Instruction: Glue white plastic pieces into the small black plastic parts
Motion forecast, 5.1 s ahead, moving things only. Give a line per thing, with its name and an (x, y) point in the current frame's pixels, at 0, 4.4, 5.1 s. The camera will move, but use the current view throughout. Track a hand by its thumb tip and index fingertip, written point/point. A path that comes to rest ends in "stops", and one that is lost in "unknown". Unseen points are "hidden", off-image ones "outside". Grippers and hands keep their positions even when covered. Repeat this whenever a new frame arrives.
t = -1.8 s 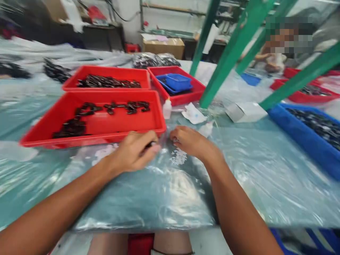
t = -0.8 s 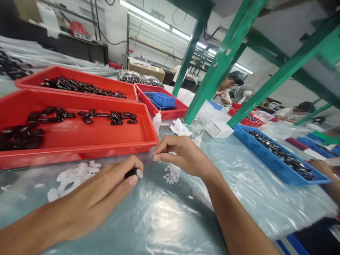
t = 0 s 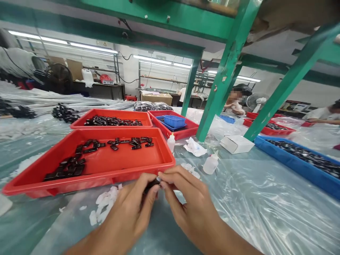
translucent white glue bottle: (211, 164) hidden (179, 185)
small black plastic part: hidden (139, 165) (142, 179)
left hand: (156, 186)/(161, 186) (143, 169)/(146, 161) (147, 184)/(147, 174)

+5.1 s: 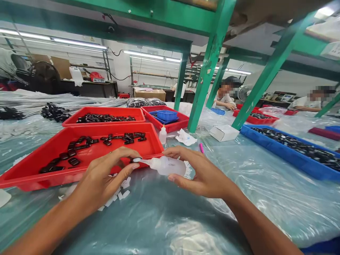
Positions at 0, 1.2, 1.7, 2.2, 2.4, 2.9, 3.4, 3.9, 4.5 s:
translucent white glue bottle: (167, 166) (170, 171) (171, 172) (172, 175) (172, 175) (174, 174) (175, 176) stops
small black plastic part: (131, 160) (131, 162) (133, 164) (130, 164) (133, 164) (134, 164) (136, 164) (137, 165) (139, 165)
left hand: (136, 163)/(136, 157) (140, 168)/(137, 159) (136, 170)/(136, 161) (128, 166)/(133, 160) (133, 167)/(136, 160) (134, 167)/(139, 160) (133, 168)/(139, 161) (133, 167)/(140, 160) (142, 169)/(144, 162)
right hand: (168, 176)/(161, 156) (173, 175)/(164, 162) (173, 177)/(164, 165) (172, 180)/(166, 169) (173, 176)/(165, 166) (175, 176)/(167, 167) (176, 178)/(166, 170) (177, 179)/(166, 174) (175, 182)/(165, 177)

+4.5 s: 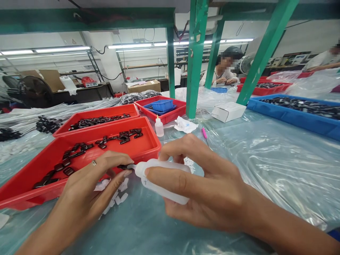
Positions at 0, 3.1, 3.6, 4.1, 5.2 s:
translucent white glue bottle: (162, 178) hidden hidden (192, 133) (192, 133)
small black plastic part: (125, 166) hidden hidden hidden (109, 248)
flat white plastic piece: hidden hidden hidden (128, 191) (103, 239)

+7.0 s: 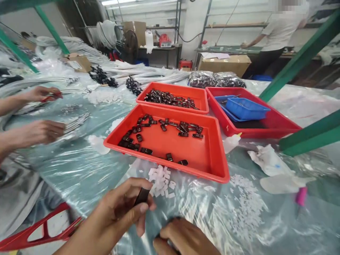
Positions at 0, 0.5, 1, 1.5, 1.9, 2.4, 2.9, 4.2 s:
small black plastic part: (142, 197) (162, 208) (185, 221) (228, 218) (221, 216) (219, 213) (216, 212) (215, 223)
flat white plastic piece: hidden hidden (187, 212) (232, 213) (225, 212) (223, 209) hidden hidden

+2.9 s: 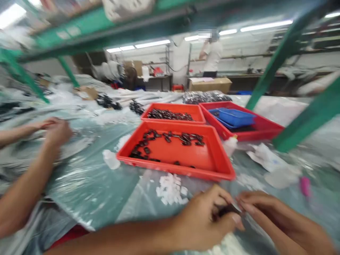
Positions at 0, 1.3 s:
small black plastic part: (227, 211) (228, 221)
left hand: (242, 226)/(233, 212) (239, 226)/(229, 224)

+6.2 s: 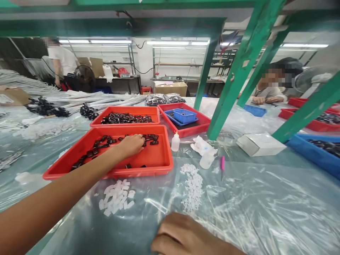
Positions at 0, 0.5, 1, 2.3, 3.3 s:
translucent white glue bottle: (208, 159) (208, 159) (208, 166) (201, 212) (207, 220)
small black plastic part: hidden (185, 220) (170, 195) (169, 199) (169, 199)
left hand: (142, 148)/(143, 145) (182, 219)/(182, 237) (171, 194)/(174, 202) (166, 200)/(176, 193) (166, 201)/(175, 193)

